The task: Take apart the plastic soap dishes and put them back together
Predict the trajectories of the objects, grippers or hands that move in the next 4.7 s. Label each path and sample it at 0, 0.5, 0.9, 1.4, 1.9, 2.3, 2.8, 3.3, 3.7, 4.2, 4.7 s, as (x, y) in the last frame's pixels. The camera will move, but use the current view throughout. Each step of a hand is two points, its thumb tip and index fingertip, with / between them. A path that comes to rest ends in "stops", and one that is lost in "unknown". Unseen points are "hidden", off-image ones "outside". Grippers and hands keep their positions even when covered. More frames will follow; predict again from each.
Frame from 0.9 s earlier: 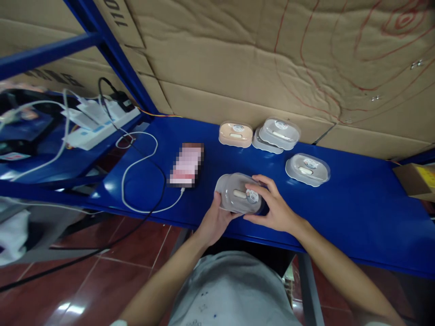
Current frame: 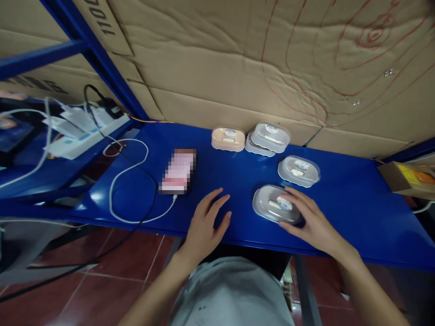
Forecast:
gray soap dish body with cream base: (275, 205) (294, 194) stops
clear soap dish lid: (279, 203) (296, 190) stops
peach slotted soap tray: (228, 140) (228, 140) (223, 163) (238, 197) (233, 210) (235, 209) (226, 212) (227, 202) (227, 185) (224, 184) (225, 182)
clear soap dish lid: (228, 136) (228, 136) (224, 159) (238, 191) (235, 199) (241, 168) stops
cream soap dish base: hidden hidden hidden hidden hidden (235, 209) (228, 215) (219, 225) (221, 226) (223, 217) (230, 219)
left hand: (230, 214)/(231, 197) (235, 218)/(239, 206) (230, 217)/(235, 202) (236, 224)/(219, 188) (223, 217)/(211, 191) (227, 227)/(219, 194) (220, 226)/(209, 188) (212, 236)/(202, 206) (208, 242)/(212, 220) (209, 233)/(213, 212) (226, 236)/(226, 203)
right hand: (282, 221)/(280, 197) (234, 175)/(231, 153) (221, 180)/(220, 157) (241, 209)/(236, 179) (241, 209)/(232, 182) (237, 182)/(241, 160) (229, 233)/(218, 193) (225, 220)/(218, 194) (230, 191)/(230, 172) (241, 187)/(233, 175) (247, 209)/(253, 216)

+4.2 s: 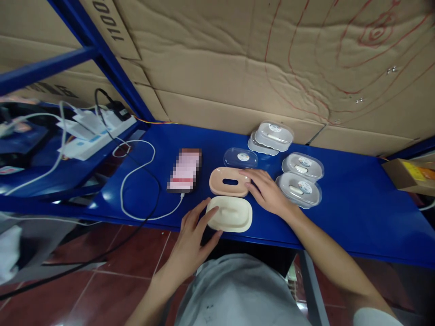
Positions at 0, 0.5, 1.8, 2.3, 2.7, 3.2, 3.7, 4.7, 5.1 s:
peach slotted soap tray: (229, 182) (230, 180) (227, 193) (221, 192) (221, 194) (219, 194) (231, 197) (300, 185) (307, 190)
clear soap dish lid: (241, 158) (241, 158) (241, 158) (243, 159) (240, 173) (226, 192) (241, 199) (308, 179) (321, 186)
cream soap dish base: (229, 214) (235, 216) (227, 195) (221, 193) (222, 195) (222, 196) (234, 200) hidden hidden
left hand: (215, 229)/(219, 209) (231, 232)/(231, 200) (215, 196)/(217, 185) (202, 188)/(211, 181) (204, 189)/(216, 180) (208, 197)/(226, 187) (223, 203)/(224, 187) (235, 208)/(238, 201) (235, 210)/(238, 203)
right hand: (246, 184)/(237, 173) (252, 205)/(258, 213) (239, 216)/(232, 209) (242, 178)/(240, 163) (241, 182)/(243, 165) (225, 214)/(231, 179) (236, 219)/(240, 184) (285, 189)/(286, 167) (273, 147)/(277, 128)

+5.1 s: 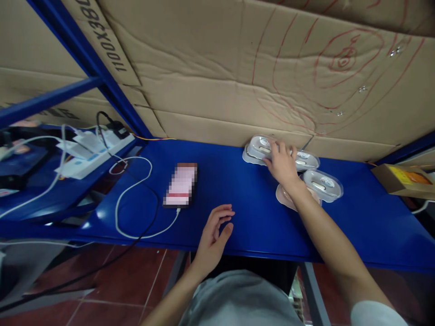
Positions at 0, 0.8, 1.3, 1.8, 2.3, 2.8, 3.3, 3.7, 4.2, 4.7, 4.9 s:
gray slotted soap tray: (265, 149) (232, 188) (228, 209) (228, 210) (229, 196) (223, 190) stops
clear soap dish lid: (266, 145) (232, 184) (231, 180) (227, 168) stops
cream soap dish base: hidden hidden (229, 209) (229, 211) (226, 223) (214, 225) (214, 220) stops
gray slotted soap tray: (256, 158) (256, 158) (256, 158) (256, 158) (256, 158) (256, 158) (263, 168) (242, 222) (239, 228) (248, 234) (256, 231)
clear soap dish lid: hidden (259, 151) (259, 151) (259, 151) (259, 151) (259, 151) (263, 165) (248, 208) (265, 172) stops
cream soap dish base: hidden (258, 156) (258, 156) (258, 156) (258, 156) (258, 156) (252, 177) (247, 197) (239, 227) (249, 235) (254, 238)
left hand: (231, 223)/(234, 216) (231, 225)/(233, 213) (227, 224)/(222, 204) (224, 224)/(217, 200) (218, 234)/(211, 212) (201, 244)/(205, 233) (226, 241)/(237, 231) (253, 240)/(225, 197) (241, 245)/(228, 210) (252, 255)/(232, 208) (257, 251)/(237, 205)
right hand: (266, 158)/(269, 140) (236, 200)/(233, 189) (234, 190)/(233, 178) (228, 228)/(220, 200) (227, 209)/(224, 187) (235, 179)/(230, 164) (252, 173)/(260, 154) (241, 222)/(238, 182) (250, 182)/(253, 163) (260, 262)/(247, 226) (266, 254)/(253, 226)

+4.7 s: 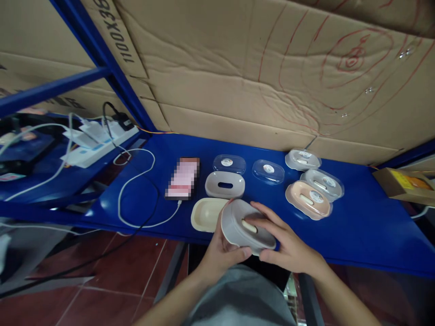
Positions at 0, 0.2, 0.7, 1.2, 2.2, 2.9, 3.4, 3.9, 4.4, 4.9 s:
gray slotted soap tray: (225, 186) (225, 186) (225, 186) (225, 186) (225, 186) (209, 208) (211, 206) (210, 206) (213, 208) (228, 159)
clear soap dish lid: (229, 164) (229, 164) (229, 164) (229, 164) (229, 164) (229, 164) (226, 168) (212, 201) (215, 203) (228, 155)
cream soap dish base: (212, 215) (212, 215) (212, 215) (212, 215) (199, 237) (211, 211) (212, 207) (212, 207) (215, 209) (224, 182)
gray slotted soap tray: (247, 227) (255, 225) (267, 194) (266, 189) stops
cream soap dish base: (248, 229) (253, 232) (264, 242) (264, 223) (258, 219) stops
left hand: (250, 248)/(232, 203) (255, 245)/(237, 201) (269, 263)/(246, 216) (258, 240)/(262, 237) (196, 241)/(204, 225) (198, 209)/(207, 205) (200, 203)/(207, 194) (193, 203)/(209, 195) (195, 202)/(213, 194) (204, 209)/(217, 199)
right hand: (257, 255)/(246, 220) (264, 248)/(252, 221) (271, 209)/(269, 188) (263, 246)/(252, 220) (211, 259)/(201, 246) (214, 231)/(206, 221) (227, 181)/(222, 163) (212, 216)/(211, 186) (217, 225)/(214, 193) (229, 175)/(226, 159)

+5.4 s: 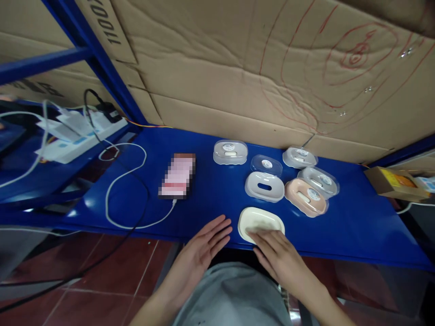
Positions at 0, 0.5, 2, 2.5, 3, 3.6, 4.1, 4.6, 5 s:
gray slotted soap tray: (230, 154) (230, 154) (230, 154) (230, 154) (230, 154) (229, 161) (225, 173) (228, 174) (229, 192)
clear soap dish lid: (230, 149) (230, 149) (230, 149) (230, 149) (230, 149) (229, 157) (226, 169) (228, 170) (230, 188)
gray slotted soap tray: (264, 187) (267, 189) (239, 206) (237, 205) (257, 183) (268, 169) (268, 170) stops
clear soap dish lid: (266, 166) (266, 166) (256, 181) (240, 200) (258, 179) (269, 165) (269, 167) stops
cream soap dish base: (261, 225) (233, 227) (239, 208) (237, 207) (258, 186) hidden hidden hidden hidden
left hand: (210, 230)/(223, 218) (213, 221)/(221, 207) (222, 200)/(233, 193) (215, 197)/(230, 193) (225, 202)/(230, 189) (233, 175)/(233, 162) (229, 185)/(227, 165) (230, 184)/(227, 165) (231, 205)/(229, 184)
right hand: (260, 250)/(248, 235) (257, 212)/(251, 194) (253, 196)/(253, 172) (240, 223)/(233, 191) (255, 197)/(254, 172) (264, 180)/(265, 161) (264, 175)/(268, 160) (263, 180)/(267, 162) (263, 182)/(267, 162)

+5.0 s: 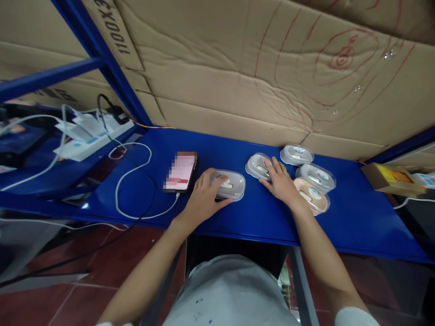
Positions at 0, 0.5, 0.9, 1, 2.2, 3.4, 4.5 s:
gray slotted soap tray: (227, 186) (226, 185) (225, 184) (226, 184) (225, 185) (216, 198) (224, 175)
clear soap dish lid: (228, 182) (226, 181) (226, 181) (227, 181) (226, 181) (226, 157) (226, 157)
cream soap dish base: hidden hidden hidden hidden hidden (219, 214) (215, 201)
gray slotted soap tray: (262, 168) (255, 168) (252, 169) (252, 169) (250, 168) (257, 157) (259, 160)
clear soap dish lid: (263, 164) (256, 164) (252, 166) (253, 166) (250, 165) (257, 153) (260, 157)
left hand: (230, 198)/(228, 179) (228, 199)/(227, 179) (228, 198)/(226, 178) (228, 199)/(226, 179) (228, 200)/(226, 179) (215, 213)/(199, 185) (228, 231)/(235, 217)
right hand: (260, 178)/(264, 159) (256, 178)/(254, 161) (253, 181)/(250, 165) (253, 182)/(249, 166) (249, 176)/(248, 162) (219, 214)/(211, 182) (255, 172)/(261, 148)

